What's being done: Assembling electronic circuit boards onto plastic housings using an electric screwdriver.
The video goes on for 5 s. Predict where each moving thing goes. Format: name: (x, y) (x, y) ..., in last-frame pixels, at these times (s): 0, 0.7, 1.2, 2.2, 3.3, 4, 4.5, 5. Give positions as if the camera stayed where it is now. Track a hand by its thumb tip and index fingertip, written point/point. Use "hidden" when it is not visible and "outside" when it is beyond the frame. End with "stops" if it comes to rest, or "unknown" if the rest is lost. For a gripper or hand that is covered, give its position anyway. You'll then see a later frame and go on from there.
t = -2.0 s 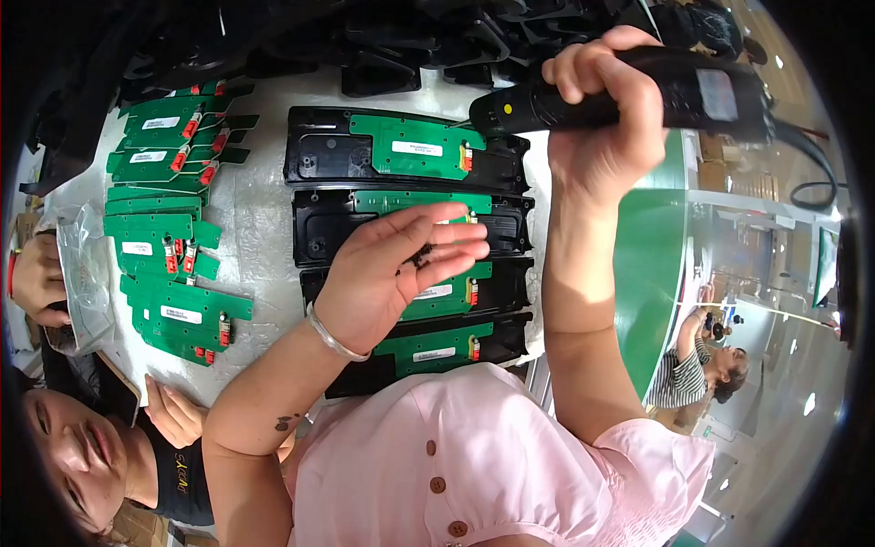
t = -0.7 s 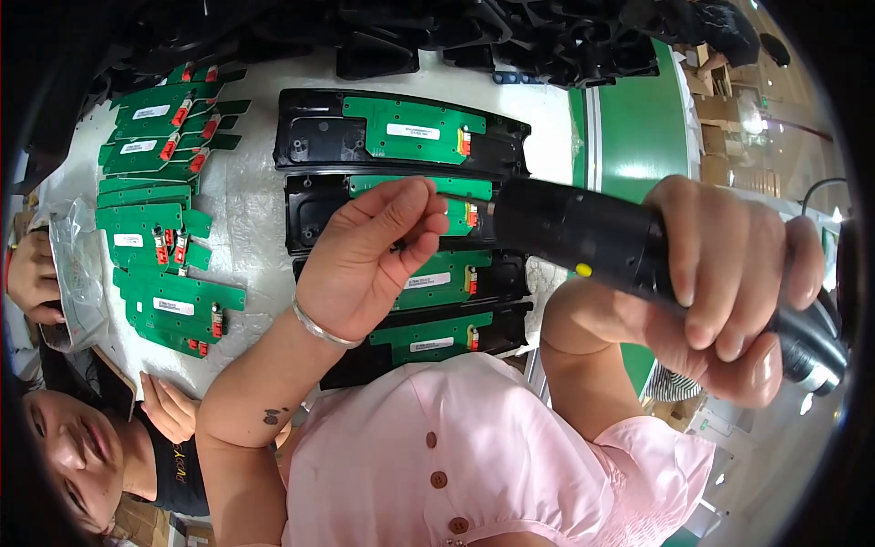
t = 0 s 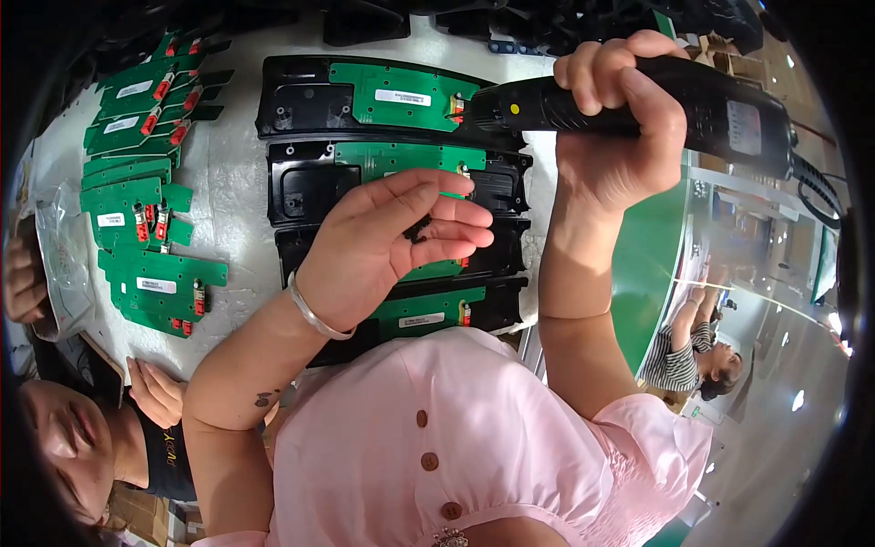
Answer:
black electric screwdriver: (632, 101) (629, 81) (683, 268) (647, 62) (665, 281) (631, 162) (685, 287) (664, 258)
handful of small black screws: (416, 230) hidden hidden hidden hidden hidden hidden (437, 251)
left hand: (427, 179)/(464, 179) (431, 184)/(451, 173) (401, 163)/(424, 161) (440, 204)/(460, 205) (434, 192)/(472, 207) (473, 226)/(484, 222) (430, 194)/(453, 194) (443, 186)/(490, 206)
right hand: (642, 88)/(632, 32) (600, 57)/(589, 27) (739, 382)/(797, 331) (635, 32)/(636, 16) (704, 373)/(766, 345) (610, 154)/(609, 99) (749, 382)/(788, 338) (692, 315)/(748, 272)

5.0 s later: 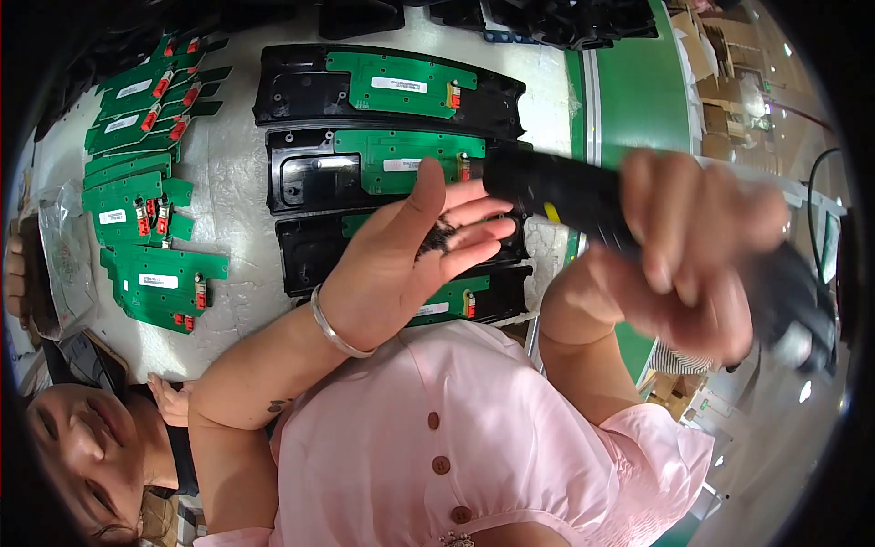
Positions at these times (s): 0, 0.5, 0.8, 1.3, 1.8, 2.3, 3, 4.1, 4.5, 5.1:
black electric screwdriver: (663, 227) (621, 102) (612, 91) (684, 257) (613, 135) (576, 100) (700, 249) (699, 264) (621, 137) (567, 54)
left hand: (438, 173)/(488, 193) (455, 200)/(479, 213) (458, 196)/(475, 198) (423, 175)/(442, 174) (431, 184)/(489, 206) (485, 227)/(500, 234) (436, 176)/(456, 180) (430, 169)/(456, 171) (466, 203)/(486, 207) (467, 207)/(485, 204)
right hand: (698, 285)/(751, 235) (615, 93)/(602, 44) (591, 80)/(577, 44) (753, 371)/(797, 315) (624, 134)/(622, 46) (535, 97)/(523, 28) (776, 350)/(804, 297) (772, 369)/(806, 317) (628, 148)/(662, 72) (530, 46)/(519, 2)

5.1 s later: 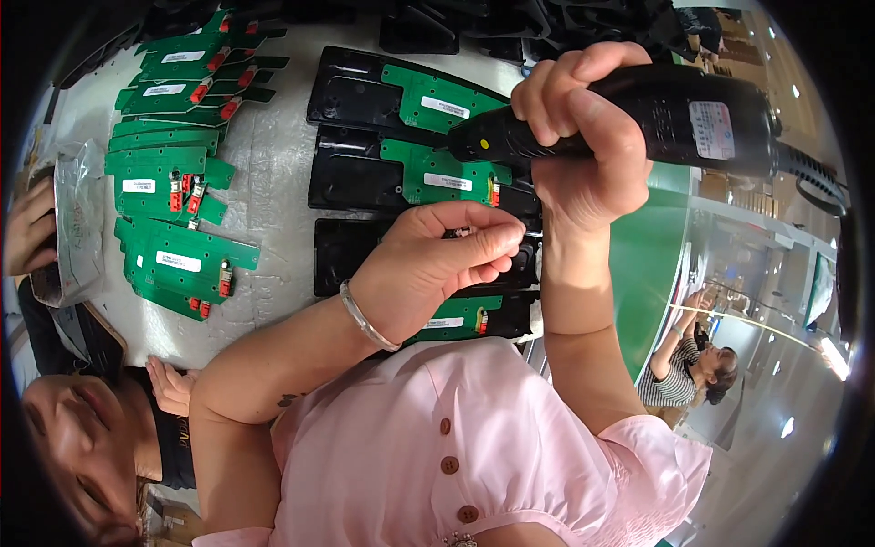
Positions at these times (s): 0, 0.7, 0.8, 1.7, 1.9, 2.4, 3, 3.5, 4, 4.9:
black electric screwdriver: (618, 116) (709, 305) (705, 311) (570, 79) (549, 70) (689, 342) (674, 347) (628, 204) (611, 211) (676, 369)
left hand: (504, 228)/(518, 228) (473, 177)/(490, 183) (477, 186)/(493, 194) (415, 239)/(446, 251) (403, 233)/(436, 238) (404, 232)/(421, 211) (431, 257)/(453, 240) (416, 266)/(447, 253) (418, 268)/(433, 257) (458, 267)/(474, 269)
right hand: (590, 104)/(588, 65) (756, 392)/(789, 352) (752, 396)/(786, 356) (485, 58)/(513, 13) (443, 71)/(479, 16) (725, 426)/(779, 386) (720, 428)/(758, 382) (609, 199)/(609, 134) (541, 217)/(556, 161) (710, 459)/(744, 422)

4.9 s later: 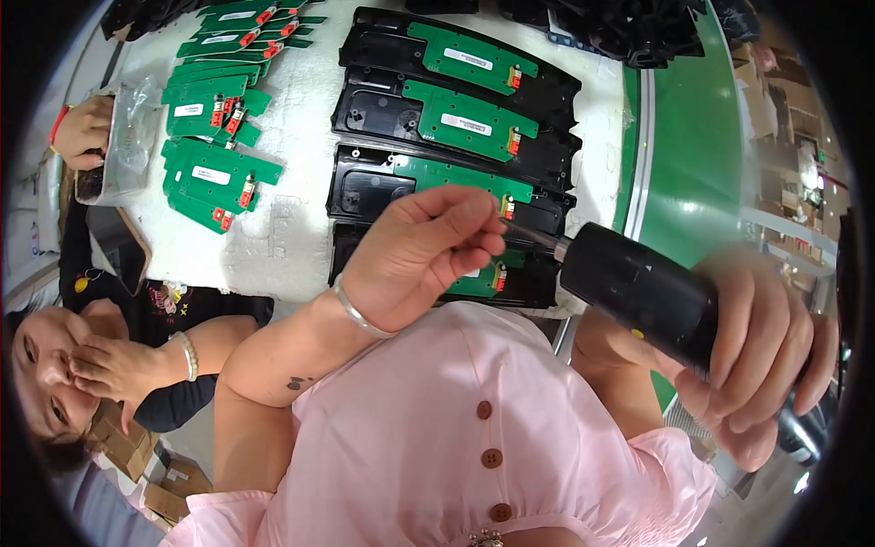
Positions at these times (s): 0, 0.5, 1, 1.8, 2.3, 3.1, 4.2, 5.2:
black electric screwdriver: (711, 325) (702, 460) (724, 308) (695, 163) (655, 117) (736, 275) (703, 204) (676, 151)
handful of small black screws: hidden hidden (471, 282) (446, 294) hidden hidden hidden hidden
left hand: (474, 201)/(492, 208) (460, 251)/(473, 256) (486, 257)/(511, 244) (475, 299)/(489, 289) (458, 277)/(477, 269) (474, 175)/(496, 173) (504, 224)/(529, 223) (481, 221)/(493, 210)
right hand: (747, 455)/(792, 405) (724, 475)/(765, 444) (745, 323)/(765, 285) (674, 129)/(680, 88) (606, 92)/(621, 58) (785, 360)/(808, 316) (728, 211)/(738, 160) (633, 140)/(652, 106)

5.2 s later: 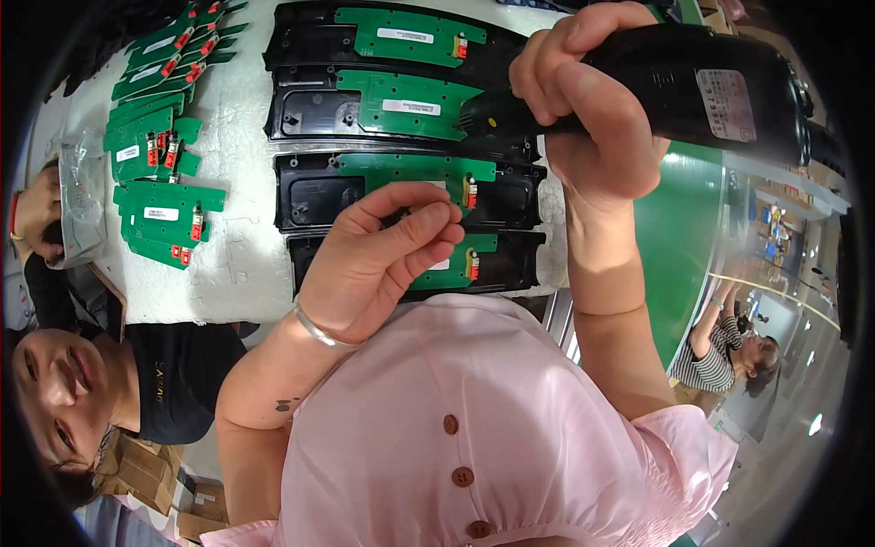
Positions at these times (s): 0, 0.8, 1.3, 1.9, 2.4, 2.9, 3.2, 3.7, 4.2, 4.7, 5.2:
black electric screwdriver: (636, 85) (713, 285) (686, 74) (653, 51) (716, 316) (671, 270) (638, 206) (621, 176) (676, 330) (647, 333) (568, 165)
handful of small black screws: hidden hidden hidden hidden hidden (475, 299) (454, 288) (419, 269) (425, 275) (431, 281) (389, 279)
left hand: (421, 205)/(435, 189) (497, 160)/(525, 180) (465, 222)/(487, 237) (466, 212)/(489, 215) (446, 199)/(468, 194) (480, 245)/(519, 260) (468, 272)/(492, 273) (456, 268)/(471, 255) (419, 228)/(442, 212) (427, 229)/(477, 230) (424, 267)/(443, 265)
right hand: (575, 79)/(594, 33) (760, 334)/(784, 294) (655, 34)/(658, 8) (607, 19)/(620, 3) (756, 411)/(798, 374) (664, 281)/(704, 211) (607, 210)/(612, 127) (579, 183)/(579, 120) (698, 415)/(787, 364) (664, 401)/(740, 345) (520, 184)/(503, 77)

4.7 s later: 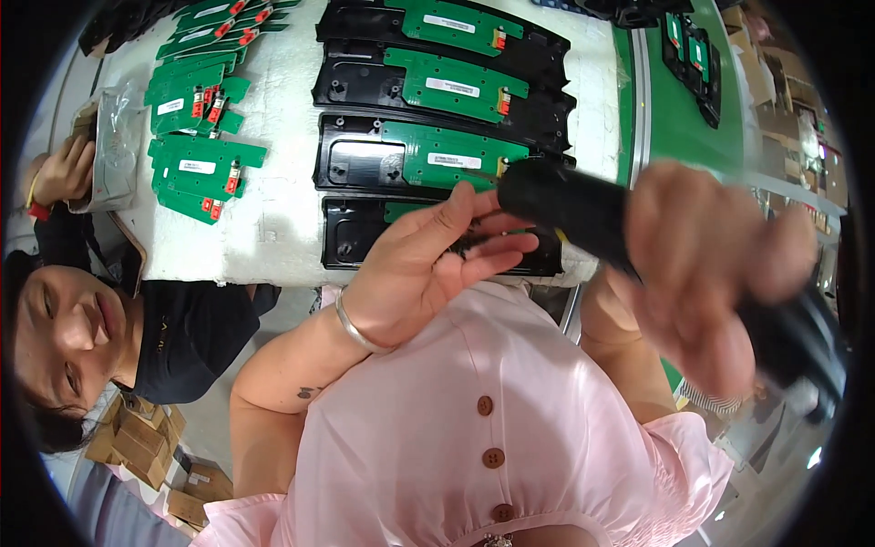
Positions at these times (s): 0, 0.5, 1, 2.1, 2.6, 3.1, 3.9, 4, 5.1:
black electric screwdriver: (681, 253) (603, 108) (581, 91) (621, 92) (572, 46) (695, 184) (495, 48) (488, 43) (699, 240)
handful of small black screws: (465, 245) (423, 241) hidden (448, 255) hidden hidden (412, 246) (415, 248) hidden
left hand: (466, 191)/(510, 201) (459, 230)/(477, 231) (451, 216)/(472, 199) (453, 213)/(486, 217) (434, 201)/(453, 204) (399, 165)/(423, 160) (397, 196)/(449, 189) (399, 201)/(449, 195) (425, 156)/(448, 157)
right hand: (703, 323)/(764, 257) (563, 125)/(550, 38) (513, 114)/(511, 51) (587, 95)/(571, 15) (487, 29)/(519, 2) (812, 306)/(774, 273) (500, 74)/outside (491, 69)/outside (782, 370)/(812, 288)

